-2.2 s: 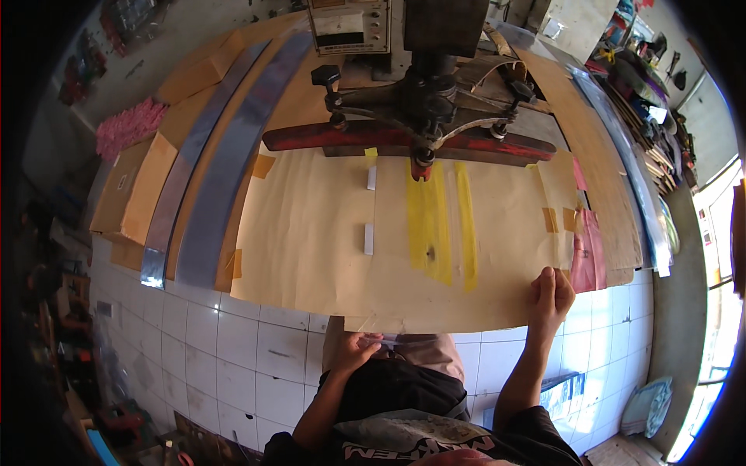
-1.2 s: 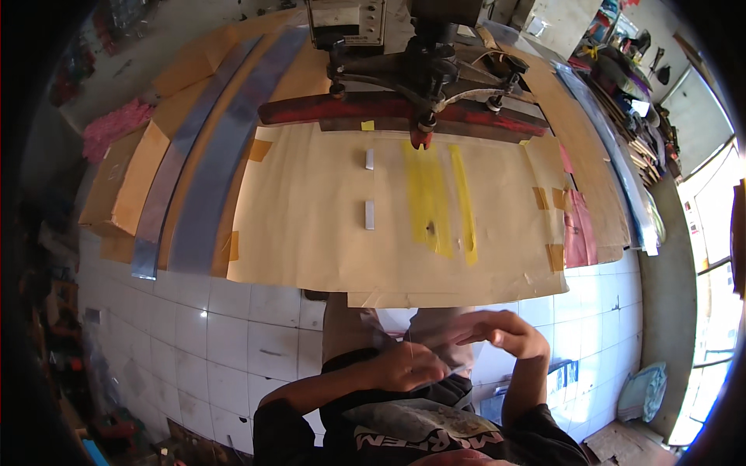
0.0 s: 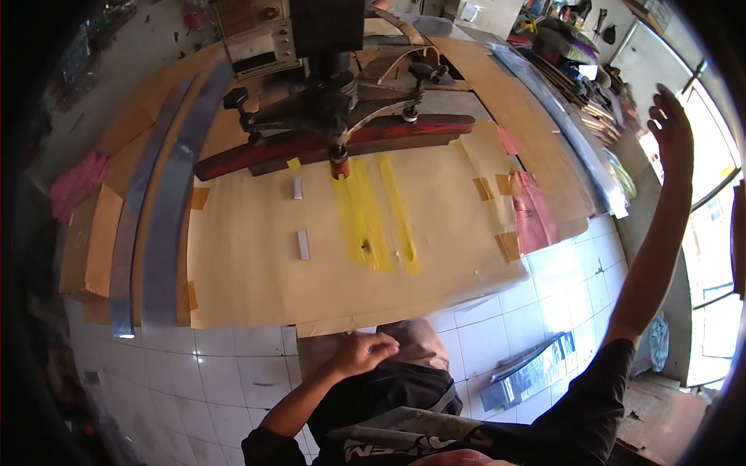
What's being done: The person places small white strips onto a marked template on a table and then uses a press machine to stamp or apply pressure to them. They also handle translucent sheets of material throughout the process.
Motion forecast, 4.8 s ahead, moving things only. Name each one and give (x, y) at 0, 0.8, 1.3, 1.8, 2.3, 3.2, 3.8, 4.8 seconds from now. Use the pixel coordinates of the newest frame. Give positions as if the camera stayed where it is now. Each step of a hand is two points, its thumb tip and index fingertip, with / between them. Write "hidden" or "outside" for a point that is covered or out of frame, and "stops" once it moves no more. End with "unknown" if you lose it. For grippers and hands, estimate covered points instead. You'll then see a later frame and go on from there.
clear plastic strip: (501, 297) (557, 183) (548, 221) (546, 164) (541, 147) (532, 123) hidden hidden
left hand: (395, 349)/(394, 345) (548, 235)/(528, 208) (565, 253)/(535, 226) (383, 361)/(406, 349) (332, 326)/(353, 322) (354, 352)/(369, 345) (179, 239)/(169, 237) (176, 237)/(169, 236)
right hand: (670, 97)/(656, 83) (574, 121)/(569, 126) (562, 213)/(557, 217) (563, 156)/(562, 161) (553, 157)/(558, 149) (568, 161)/(560, 151) (362, 329)/(350, 326) outside

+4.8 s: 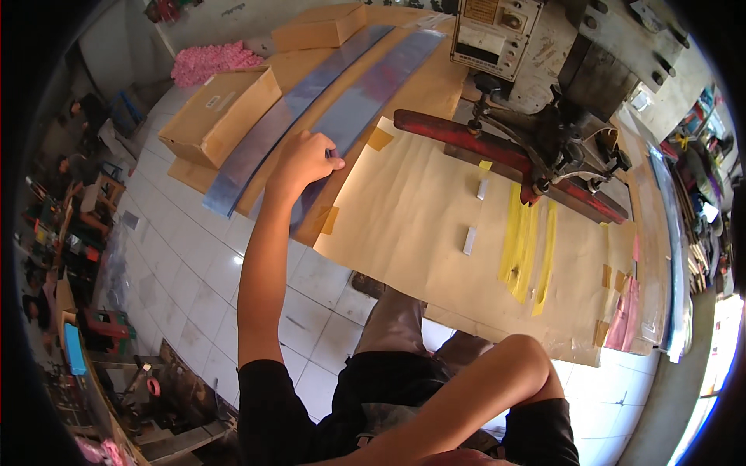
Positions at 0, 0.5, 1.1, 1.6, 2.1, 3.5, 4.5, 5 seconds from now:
clear plastic strip: (356, 111) (328, 135) (328, 135) (328, 135) (328, 135) (335, 129) (329, 124) (410, 68)
left hand: (336, 159)/(329, 154) (326, 165)/(324, 156) (295, 261)/(312, 230) outside outside (296, 187)/(288, 191) (313, 177)/(302, 173) (382, 97)/(353, 48)
right hand: outside (372, 375)/(361, 364) (435, 329)/(432, 324) (438, 325)/(437, 319) (435, 325)/(434, 320) (313, 185)/(311, 169) unknown

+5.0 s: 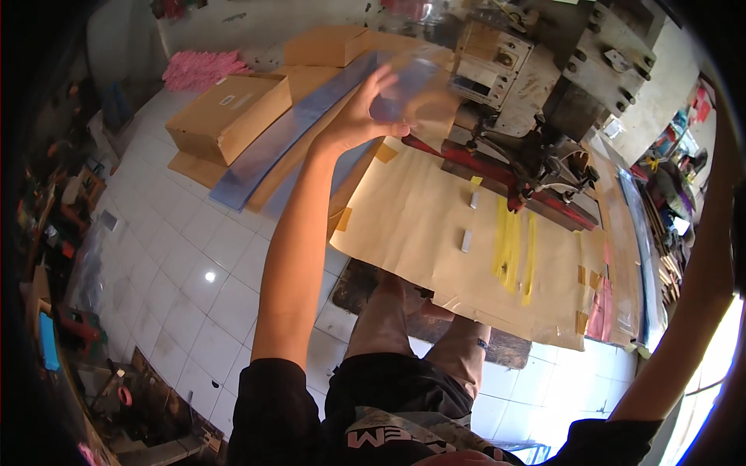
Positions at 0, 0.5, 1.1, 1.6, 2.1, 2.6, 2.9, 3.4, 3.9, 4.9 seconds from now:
clear plastic strip: (425, 93) (575, 315) (538, 322) (491, 313) (479, 301) stops
left hand: (402, 115)/(381, 70) (444, 369)/(452, 363) (469, 384)/(484, 368) (470, 383)/(481, 379) (455, 388)/(468, 377) (453, 386)/(463, 374) (450, 382)/(461, 370) (449, 381)/(460, 370) (449, 382)/(460, 370) (445, 386)/(459, 368)

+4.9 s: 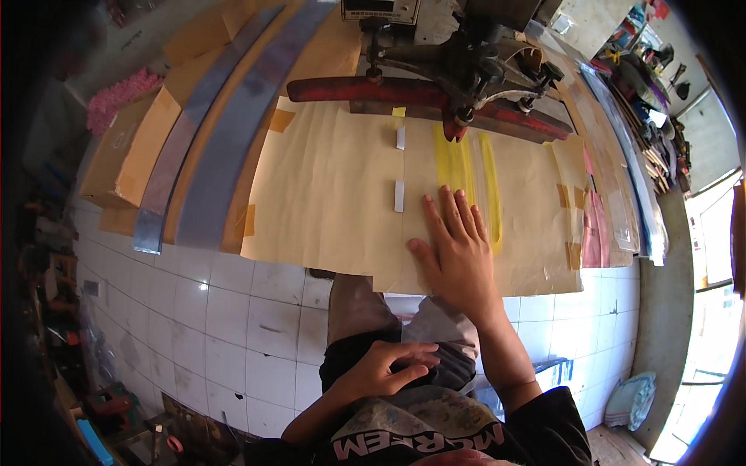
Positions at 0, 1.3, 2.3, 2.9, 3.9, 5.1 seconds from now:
clear plastic strip: (428, 274) (424, 258) (429, 260) (452, 277) (431, 261) (431, 259)
left hand: (424, 367)/(435, 343) (423, 351)/(427, 344) (421, 348)/(426, 339) (462, 345)/(468, 339) (429, 346)/(440, 322) (427, 339)/(439, 318)

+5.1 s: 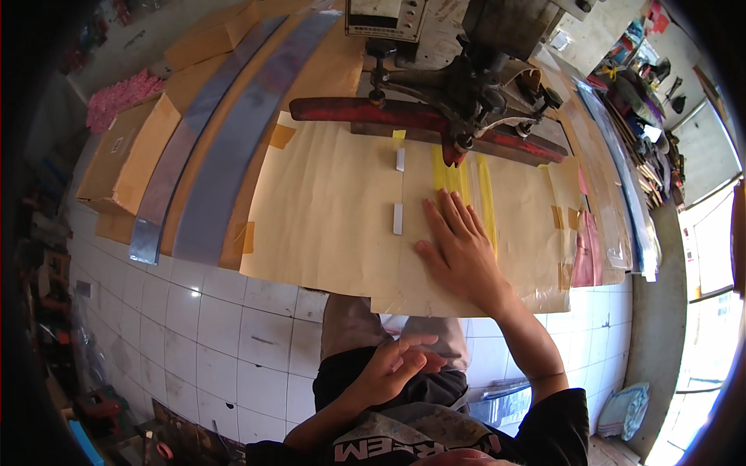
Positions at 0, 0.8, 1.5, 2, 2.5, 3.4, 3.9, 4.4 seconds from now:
clear plastic strip: (428, 280) (422, 288) (421, 288) (423, 290) (442, 327) (473, 288) (482, 379) (403, 359)
left hand: (422, 358)/(434, 337) (419, 358)/(425, 346) (416, 356)/(419, 352) (420, 352)/(423, 349) (447, 370)/(454, 367) (401, 347)/(402, 349) (380, 366)/(385, 360) (397, 414)/(392, 402)
right hand: (423, 241)/(434, 198) (538, 266)/(529, 283) (538, 264)/(527, 283) (483, 327)/(482, 334) (486, 328)/(477, 331) (561, 185)/(534, 190) (635, 354)/(630, 343) (472, 296)/(469, 288)

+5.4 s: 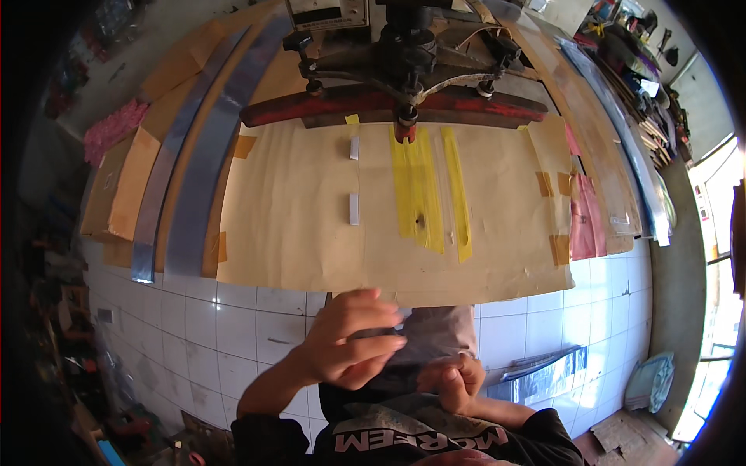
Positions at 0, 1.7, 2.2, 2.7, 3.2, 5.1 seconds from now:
clear plastic strip: (425, 338) (396, 280) (395, 280) (396, 280) (396, 280) (400, 274)
right hand: (446, 367)/(433, 370) (390, 292)/(401, 249) stops

